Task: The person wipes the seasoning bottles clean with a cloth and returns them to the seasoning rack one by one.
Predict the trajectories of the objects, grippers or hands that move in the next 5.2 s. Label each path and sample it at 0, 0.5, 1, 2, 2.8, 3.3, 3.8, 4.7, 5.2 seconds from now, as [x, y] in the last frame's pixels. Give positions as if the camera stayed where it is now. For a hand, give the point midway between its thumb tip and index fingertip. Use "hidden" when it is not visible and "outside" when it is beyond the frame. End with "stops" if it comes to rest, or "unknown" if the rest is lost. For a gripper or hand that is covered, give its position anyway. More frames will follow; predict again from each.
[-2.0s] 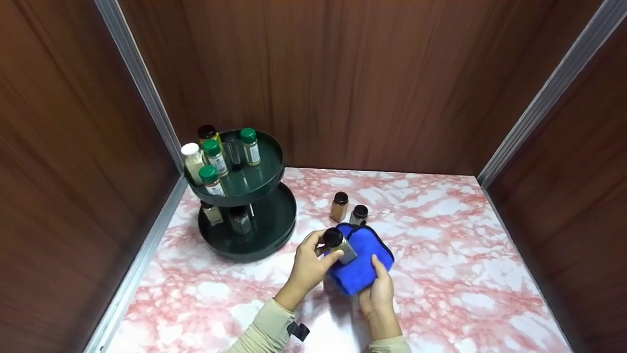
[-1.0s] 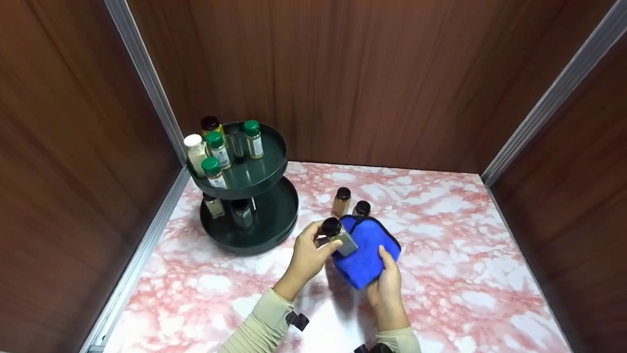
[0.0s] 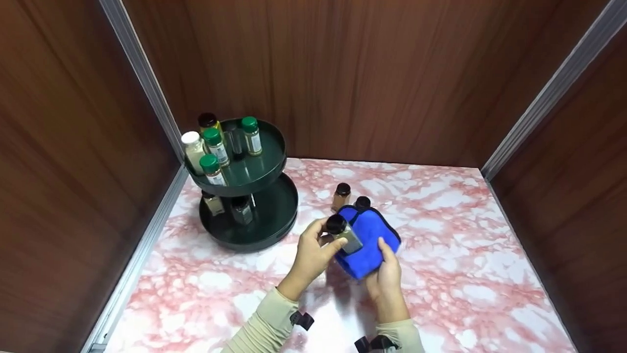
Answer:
blue cloth with black trim: [369, 243] [361, 250] [370, 248] [371, 249] [372, 251] [375, 253] [378, 253] [385, 255] [389, 257]
black-capped bottle of gray-green seasoning: [344, 233] [340, 229] [327, 228] [283, 219] [243, 216] [231, 219] stops
left hand: [347, 226] [344, 221] [331, 222] [288, 214] [250, 212] [237, 216] [235, 216] [235, 218] [237, 208]
right hand: [381, 231] [374, 237] [384, 239] [386, 241] [387, 244] [390, 245] [393, 246] [401, 250] [404, 251]

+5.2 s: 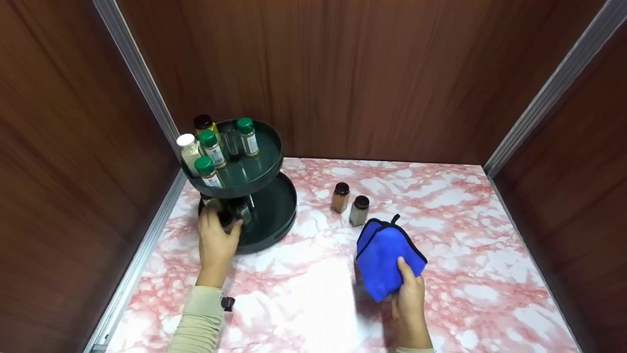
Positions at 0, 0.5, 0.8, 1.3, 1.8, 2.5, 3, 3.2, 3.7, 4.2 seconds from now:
blue cloth with black trim: [387, 258] [387, 258] [388, 258] [394, 260] [397, 260] [401, 263] [402, 260] [403, 260] [398, 258] [388, 257]
black-capped bottle of brown seasoning: [340, 197] [340, 197] [340, 197] [340, 197] [340, 196] [334, 194] [329, 200] [331, 213] [335, 245] [337, 256]
left hand: [235, 209] [277, 208] [313, 210] [338, 197] [346, 193] [344, 191] [337, 197] [338, 209] [343, 242] [344, 252]
right hand: [402, 251] [403, 252] [403, 251] [409, 254] [413, 254] [417, 258] [419, 254] [419, 254] [414, 252] [400, 250]

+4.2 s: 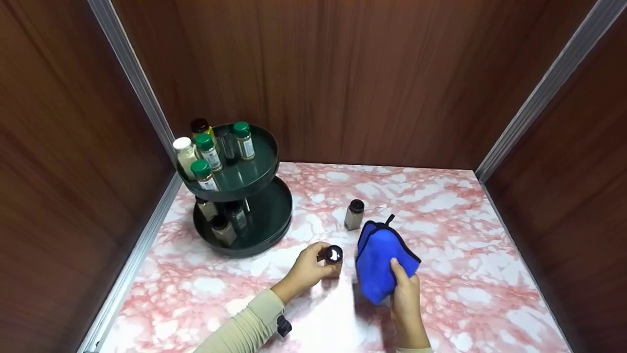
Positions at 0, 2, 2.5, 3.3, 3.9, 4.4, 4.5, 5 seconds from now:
blue cloth with black trim: [383, 260] [331, 244] [338, 247] [348, 247] [356, 251] [360, 263] [357, 253] [358, 262]
right hand: [396, 253] [340, 247] [345, 250] [358, 241] [364, 244] [365, 250] [365, 244] [364, 251]

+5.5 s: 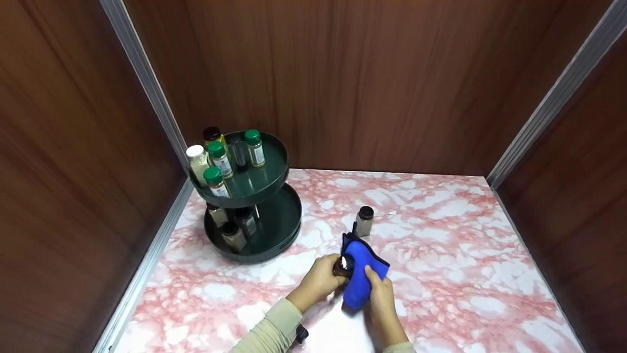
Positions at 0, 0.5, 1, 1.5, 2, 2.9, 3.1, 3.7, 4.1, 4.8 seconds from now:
blue cloth with black trim: [362, 270] [370, 273] [369, 264] [355, 261] [355, 257] [364, 274] [364, 259] [364, 271] [373, 271] [366, 255]
right hand: [368, 261] [380, 265] [379, 259] [362, 256] [366, 256] [373, 264] [372, 256] [374, 268] [386, 264] [379, 252]

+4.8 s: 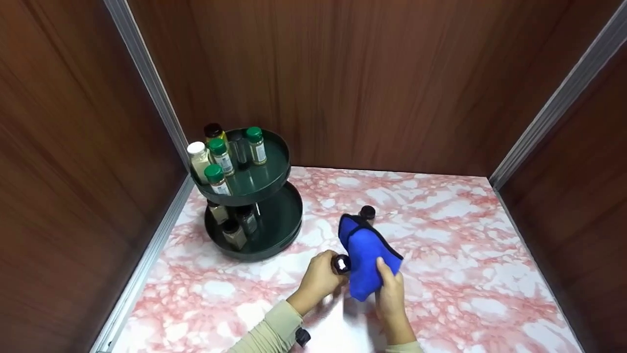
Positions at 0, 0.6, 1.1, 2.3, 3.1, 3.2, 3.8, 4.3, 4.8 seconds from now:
blue cloth with black trim: [367, 255] [357, 268] [354, 255] [356, 265] [369, 268] [371, 266] [351, 253] [358, 255] [364, 269]
right hand: [381, 252] [364, 263] [364, 254] [362, 260] [377, 263] [378, 261] [361, 253] [366, 252] [371, 262]

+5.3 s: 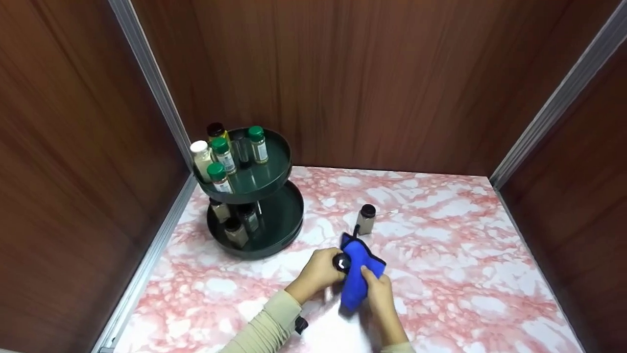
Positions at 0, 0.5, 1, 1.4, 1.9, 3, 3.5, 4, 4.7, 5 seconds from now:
black-capped bottle of brown seasoning: [341, 264] [340, 264] [339, 263] [340, 258] [333, 253] [334, 261] [327, 256] [333, 253] [307, 243] [298, 239]
left hand: [349, 265] [347, 265] [349, 263] [353, 258] [340, 246] [340, 254] [333, 249] [338, 246] [314, 234] [305, 230]

